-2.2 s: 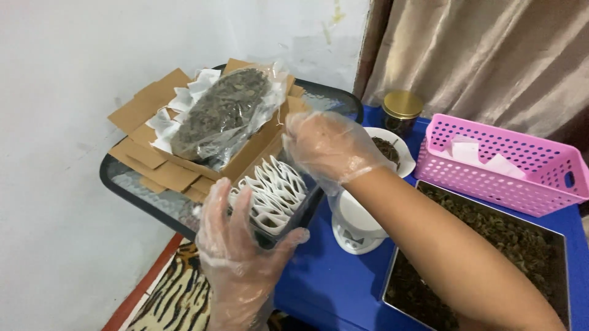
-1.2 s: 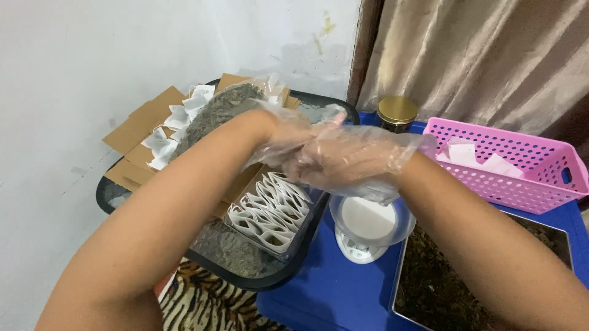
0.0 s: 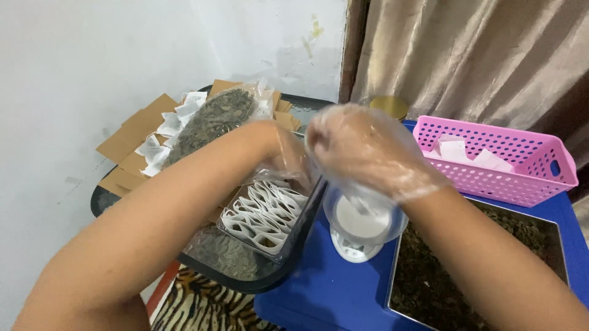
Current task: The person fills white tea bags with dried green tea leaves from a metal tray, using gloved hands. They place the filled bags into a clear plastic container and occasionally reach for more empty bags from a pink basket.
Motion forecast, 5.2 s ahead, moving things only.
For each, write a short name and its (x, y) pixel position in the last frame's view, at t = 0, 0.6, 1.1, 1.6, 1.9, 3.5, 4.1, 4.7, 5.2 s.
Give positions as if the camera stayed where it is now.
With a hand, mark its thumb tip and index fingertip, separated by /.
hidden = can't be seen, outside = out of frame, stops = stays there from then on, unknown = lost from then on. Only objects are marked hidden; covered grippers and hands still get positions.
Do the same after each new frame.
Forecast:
left hand: (305, 179)/(300, 177) (305, 202)/(289, 207) (303, 212)/(277, 220) (309, 189)/(285, 198) (306, 184)/(288, 200) (255, 150)/(281, 149) (306, 187)/(293, 153) (488, 311)/(515, 291) outside/(496, 299)
right hand: (322, 148)/(320, 147) (319, 145)/(320, 148) (314, 157)/(315, 156) (310, 151)/(309, 150) (320, 145)/(318, 143) (290, 172)/(309, 178) (438, 257)/(403, 226) outside outside

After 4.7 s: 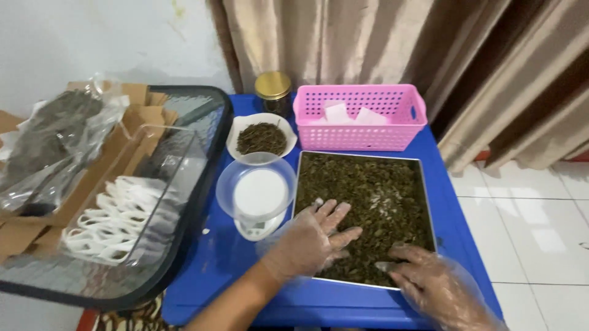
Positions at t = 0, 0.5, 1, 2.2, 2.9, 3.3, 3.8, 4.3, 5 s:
white tea bag: hidden hidden hidden hidden (362, 107) (365, 110) (356, 117) (329, 181) (329, 195)
left hand: (347, 255)/(362, 231) (358, 275)/(360, 242) (353, 270)/(361, 242) (340, 256)/(354, 237) (339, 261)/(352, 247) (339, 255)/(352, 251) (341, 251)/(348, 222) (326, 188)/(324, 182) (333, 194)/(330, 193)
right hand: (394, 275)/(387, 270) (402, 275)/(391, 268) (348, 136)/(345, 128) (337, 122)/(318, 124) (371, 95)/(359, 92) (366, 98)/(361, 94) (372, 115)/(364, 108) (349, 187)/(339, 166) (351, 203)/(344, 192)

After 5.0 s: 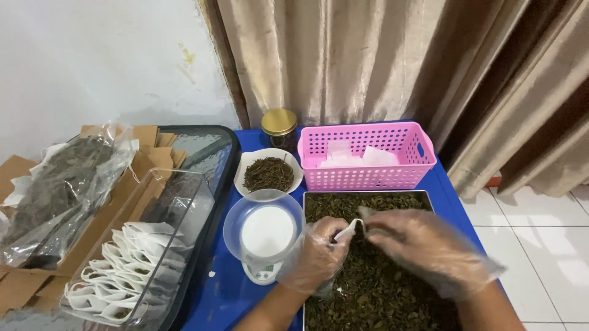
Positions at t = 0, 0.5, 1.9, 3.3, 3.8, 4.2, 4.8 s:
white tea bag: (346, 232) (365, 238) (362, 237) (356, 235) (355, 227) (356, 230) (357, 233)
left hand: (351, 231)/(347, 230) (357, 243)/(361, 243) (353, 244)/(356, 245) (350, 250)/(359, 241) (360, 241)/(363, 235) (353, 234)/(355, 231) (361, 236)/(363, 239)
right hand: (371, 241)/(361, 228) (393, 216)/(388, 215) (420, 175)/(423, 158) (366, 246)/(371, 256) (362, 235)/(372, 249) (363, 237)/(366, 249) (359, 233)/(354, 241)

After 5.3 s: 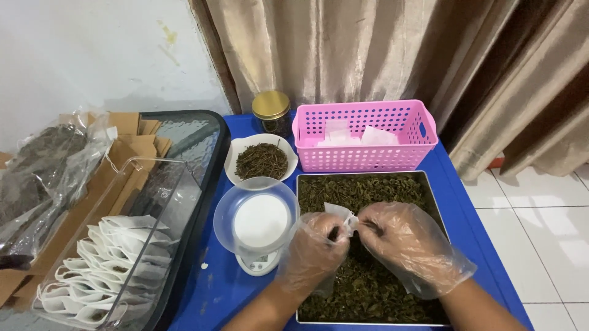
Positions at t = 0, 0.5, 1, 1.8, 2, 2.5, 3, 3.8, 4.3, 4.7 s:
white tea bag: (342, 218) (338, 216) (348, 218) (347, 240) (346, 232) (348, 240) (342, 227) (337, 224) (340, 227) (347, 232)
left hand: (345, 226)/(342, 227) (342, 227)/(350, 224) (344, 228)/(344, 225) (350, 245)/(352, 232) (352, 238)/(354, 223) (355, 244)/(354, 235) (344, 231)/(346, 226) (338, 227)/(342, 220) (338, 228)/(341, 231) (347, 236)/(342, 242)
right hand: (359, 225)/(355, 227) (361, 229)/(347, 219) (354, 220)/(351, 211) (351, 244)/(346, 240) (352, 226)/(346, 209) (352, 244)/(346, 246) (374, 229)/(366, 222) (363, 261)/(336, 252) (366, 224)/(356, 223) (368, 217)/(363, 208)

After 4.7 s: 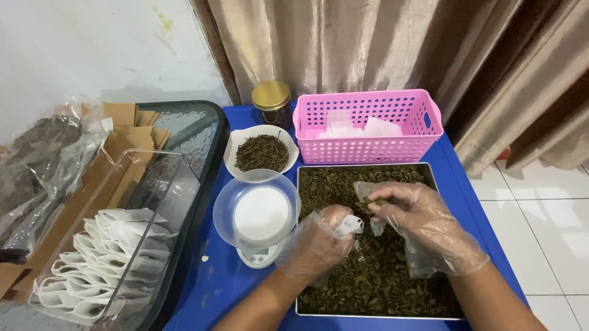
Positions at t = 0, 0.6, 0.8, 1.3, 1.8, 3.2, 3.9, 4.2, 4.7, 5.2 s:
pinch of dried tea leaves: (367, 200) (357, 219) (356, 219) (354, 219) (355, 222) hidden hidden hidden hidden hidden
left hand: (349, 229)/(343, 235) (349, 234)/(348, 220) (350, 232)/(351, 220) (349, 233)/(350, 219) (352, 234)/(354, 222) (346, 233)/(349, 226) (351, 234)/(362, 215) (351, 233)/(353, 224) (355, 232)/(354, 223) (358, 230)/(353, 212)
right hand: (371, 210)/(365, 201) (367, 222)/(354, 215) (364, 219)/(358, 208) (367, 212)/(358, 202) (363, 217)/(356, 206) (366, 218)/(357, 211) (359, 225)/(350, 219) (365, 220)/(358, 212) (372, 225)/(345, 222) (363, 220)/(352, 214)

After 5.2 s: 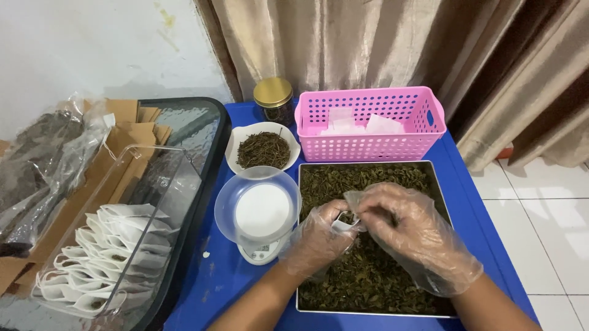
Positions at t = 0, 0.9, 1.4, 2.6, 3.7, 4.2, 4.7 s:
white tea bag: (345, 223) (359, 217) (358, 213) (355, 220) (358, 218) (356, 214) (351, 224)
left hand: (360, 227)/(355, 209) (350, 212)/(349, 214) (345, 210)/(347, 212) (350, 213)/(349, 215) (350, 214)/(348, 215) (345, 210)/(346, 212) (348, 214)/(350, 214)
right hand: (365, 217)/(354, 211) (369, 209)/(362, 203) (374, 204)/(368, 199) (359, 216)/(354, 203) (369, 205)/(364, 199) (390, 200)/(381, 175) (358, 228)/(353, 212)

